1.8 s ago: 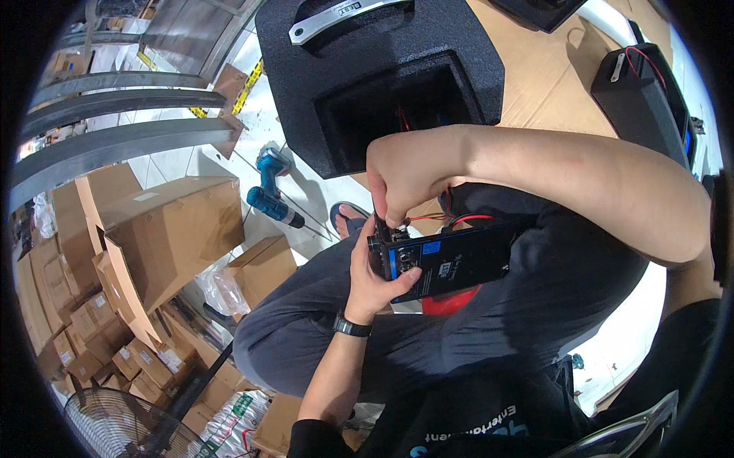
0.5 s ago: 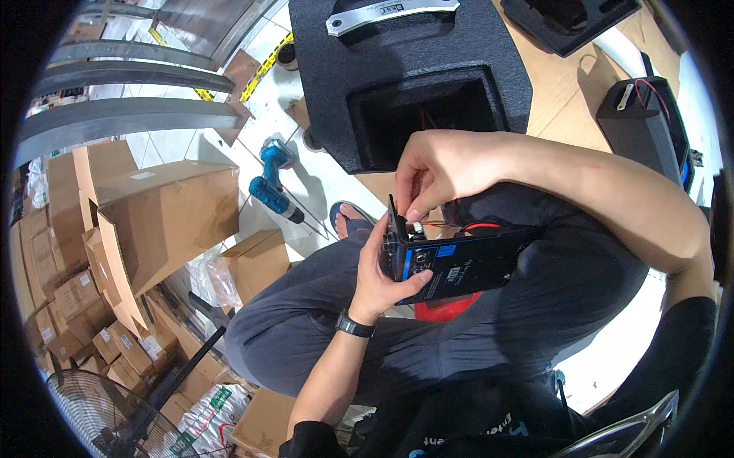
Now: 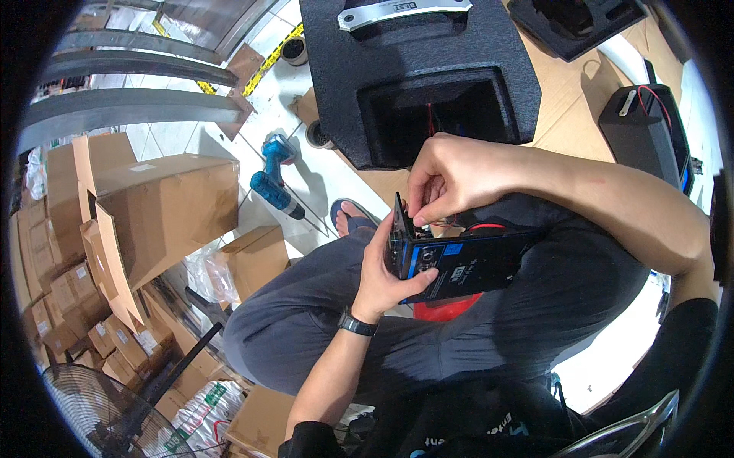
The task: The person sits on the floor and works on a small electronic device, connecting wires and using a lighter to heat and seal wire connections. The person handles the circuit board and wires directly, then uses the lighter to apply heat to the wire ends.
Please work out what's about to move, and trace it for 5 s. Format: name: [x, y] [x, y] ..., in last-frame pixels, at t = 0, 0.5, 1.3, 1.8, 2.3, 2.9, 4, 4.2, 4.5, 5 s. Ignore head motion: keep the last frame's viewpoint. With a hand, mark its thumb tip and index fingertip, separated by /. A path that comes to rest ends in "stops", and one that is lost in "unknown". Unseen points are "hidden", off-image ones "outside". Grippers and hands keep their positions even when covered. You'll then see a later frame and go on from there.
black amplifier module with blue labels: [459, 261] [459, 261] [459, 260] [457, 260] [455, 261] [454, 260] [424, 262] [357, 287] [351, 337] [380, 243]
black cable with white connector: [417, 226] [423, 226] [425, 219] [423, 223] [421, 225] [427, 206] [390, 198] [365, 182] [370, 132] [397, 45]
left hand: [433, 273]/[401, 211] [436, 273]/[402, 210] [434, 272]/[404, 209] [434, 272]/[403, 209] [433, 274]/[402, 213] [434, 275]/[399, 212] [397, 279]/[360, 209] [325, 306]/[298, 204] [296, 370]/[264, 218] [389, 263]/[339, 218]
right hand: [425, 226]/[420, 216] [436, 225]/[424, 221] [434, 219]/[422, 213] [427, 218]/[427, 215] [422, 221]/[423, 214] [423, 219]/[424, 213] [394, 196]/[395, 182] [370, 182]/[372, 171] [372, 128]/[369, 126] [410, 41]/[397, 40]

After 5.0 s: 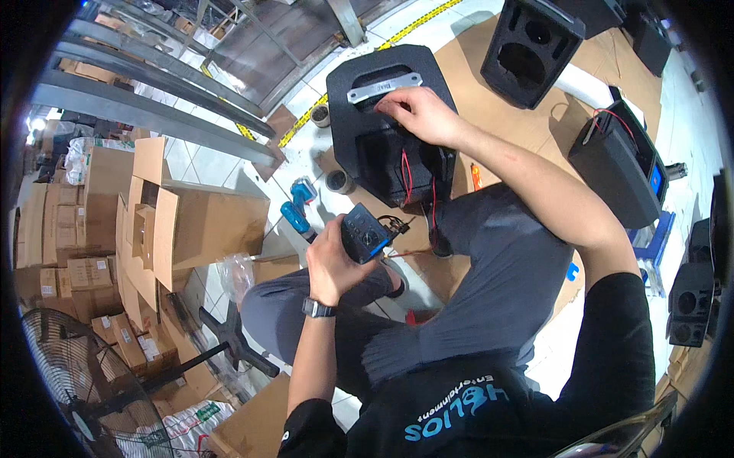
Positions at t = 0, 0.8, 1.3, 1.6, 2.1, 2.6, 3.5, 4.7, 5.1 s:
black amplifier module with blue labels: [369, 237] [396, 233] [397, 230] [325, 229] [314, 256] [368, 278] [382, 275] [392, 285] [393, 287]
black cable with white connector: [380, 111] [385, 127] [377, 127] [376, 134] [374, 157] [371, 155] [361, 206] [378, 211] [381, 215]
left hand: [376, 254]/[343, 217] [392, 253]/[381, 223] [388, 254]/[374, 218] [315, 255]/[302, 190] [266, 257]/[292, 181] [316, 268]/[348, 209] [347, 272]/[355, 224] [353, 279]/[369, 227] [356, 279]/[371, 231]
right hand: [385, 108]/[380, 109] [385, 122]/[388, 125] [380, 128]/[380, 130] [377, 134]/[376, 137] [376, 157]/[371, 157] [374, 155]/[362, 154] [365, 203]/[371, 203] [373, 217]/[380, 215] [377, 220]/[382, 220]

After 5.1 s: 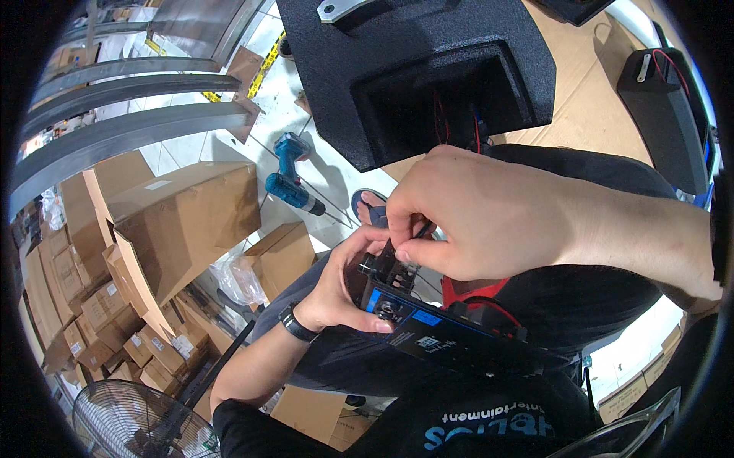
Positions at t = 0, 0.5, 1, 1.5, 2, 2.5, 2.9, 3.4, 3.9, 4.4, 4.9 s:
black amplifier module with blue labels: [442, 329] [443, 327] [448, 335] [458, 345] [461, 351] stops
black cable with white connector: [417, 234] [421, 236] [433, 241] [435, 266] [446, 277] [443, 283] [446, 286] [453, 290] [451, 285] [452, 279] [456, 269]
left hand: [389, 329]/[397, 230] [392, 329]/[402, 235] [398, 334]/[410, 242] [409, 343]/[424, 257] [415, 348]/[431, 264] [416, 348]/[433, 265] [419, 348]/[438, 268] [424, 353]/[440, 273] [419, 354]/[437, 269] stops
right hand: [413, 248]/[420, 239] [420, 251]/[424, 236] [432, 255]/[437, 240] [449, 266]/[459, 256] [458, 277]/[469, 271] [460, 274]/[470, 268] [463, 277]/[469, 272] [459, 281]/[468, 274] [465, 278]/[474, 275] [462, 275]/[476, 272] [461, 272]/[471, 264]

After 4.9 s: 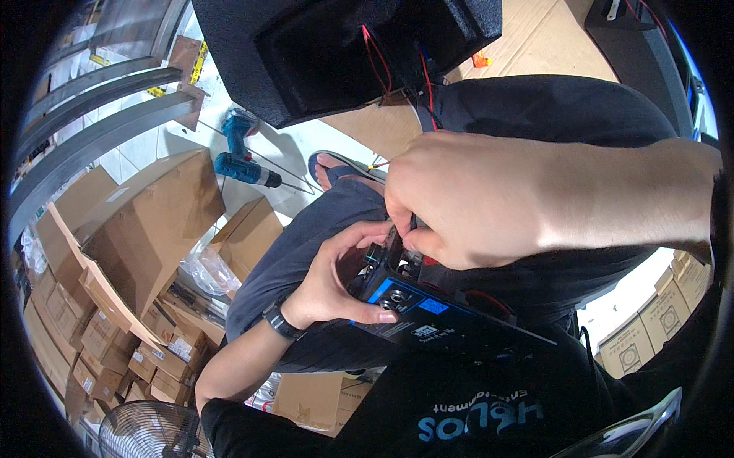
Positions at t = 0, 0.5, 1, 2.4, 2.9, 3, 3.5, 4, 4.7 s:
black amplifier module with blue labels: [442, 321] [461, 335] [462, 342] [450, 349] [453, 347] [452, 345] [451, 347] [452, 347] [446, 348]
black cable with white connector: [412, 226] [340, 79] [327, 2] outside outside outside outside outside [326, 162]
left hand: [390, 321]/[396, 225] [414, 336]/[414, 237] [419, 347]/[419, 252] [414, 358]/[413, 261] [410, 352]/[410, 253] [410, 349]/[408, 253] [410, 352]/[408, 255] [411, 352]/[407, 252] [397, 358]/[397, 252]
right hand: [417, 229]/[429, 218] [313, 116]/[333, 95] [313, 12]/[284, 18] outside outside outside outside [318, 28]/outside [334, 153]/[315, 153]

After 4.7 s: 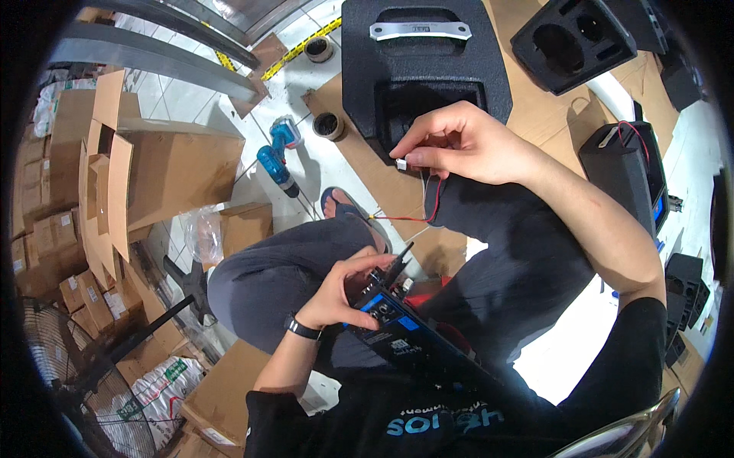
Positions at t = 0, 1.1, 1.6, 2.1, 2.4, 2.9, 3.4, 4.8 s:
black amplifier module with blue labels: [415, 338] [426, 326] [424, 323] [424, 323] [424, 327] [423, 327] [421, 331] [423, 340]
black cable with white connector: [403, 165] [435, 228] [432, 233] [431, 234] [432, 236] [426, 241] [424, 243] hidden
left hand: [376, 332]/[395, 258] [394, 301]/[404, 257] [392, 299]/[404, 260] [391, 301]/[400, 258] [392, 304]/[398, 260] [395, 302]/[399, 265] [393, 306]/[399, 264] [396, 322]/[402, 267]
right hand: [412, 161]/[397, 159] [433, 236]/[439, 233] [428, 235]/[441, 232] [426, 237]/[438, 236] [426, 239]/[436, 236] [430, 242]/[440, 243] [426, 242]/[435, 238] [440, 272]/[431, 264]

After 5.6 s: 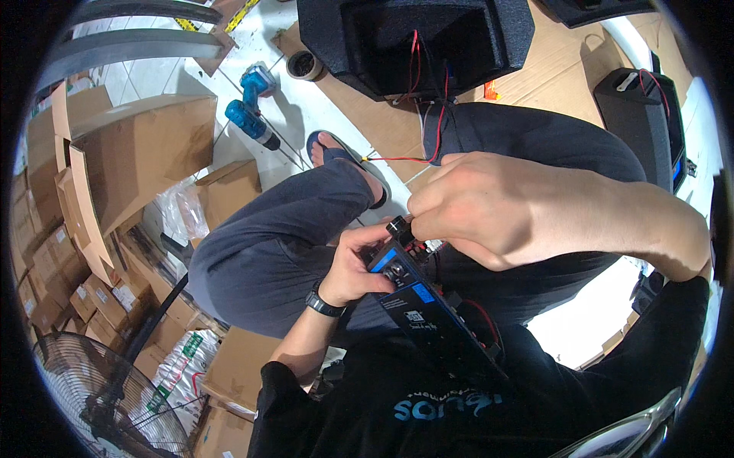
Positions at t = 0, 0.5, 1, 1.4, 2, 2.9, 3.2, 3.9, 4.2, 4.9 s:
black cable with white connector: hidden [431, 207] [424, 224] [419, 238] [425, 210] [420, 220] [418, 213] [422, 221] [426, 221] [418, 216]
left hand: [395, 294]/[403, 228] [394, 290]/[399, 230] [398, 294]/[407, 232] [391, 284]/[393, 233] [389, 282]/[394, 241] [383, 302]/[401, 234] [393, 293]/[400, 229] [393, 305]/[406, 240] [393, 305]/[409, 243] [392, 302]/[404, 233]
right hand: [452, 240]/[439, 236] [449, 239]/[434, 228] [441, 243]/[428, 237] [441, 237]/[427, 235] [449, 237]/[436, 233] [439, 254]/[440, 248] [439, 257]/[435, 239] [462, 274]/[446, 257] [462, 268]/[448, 253] [453, 276]/[440, 252]

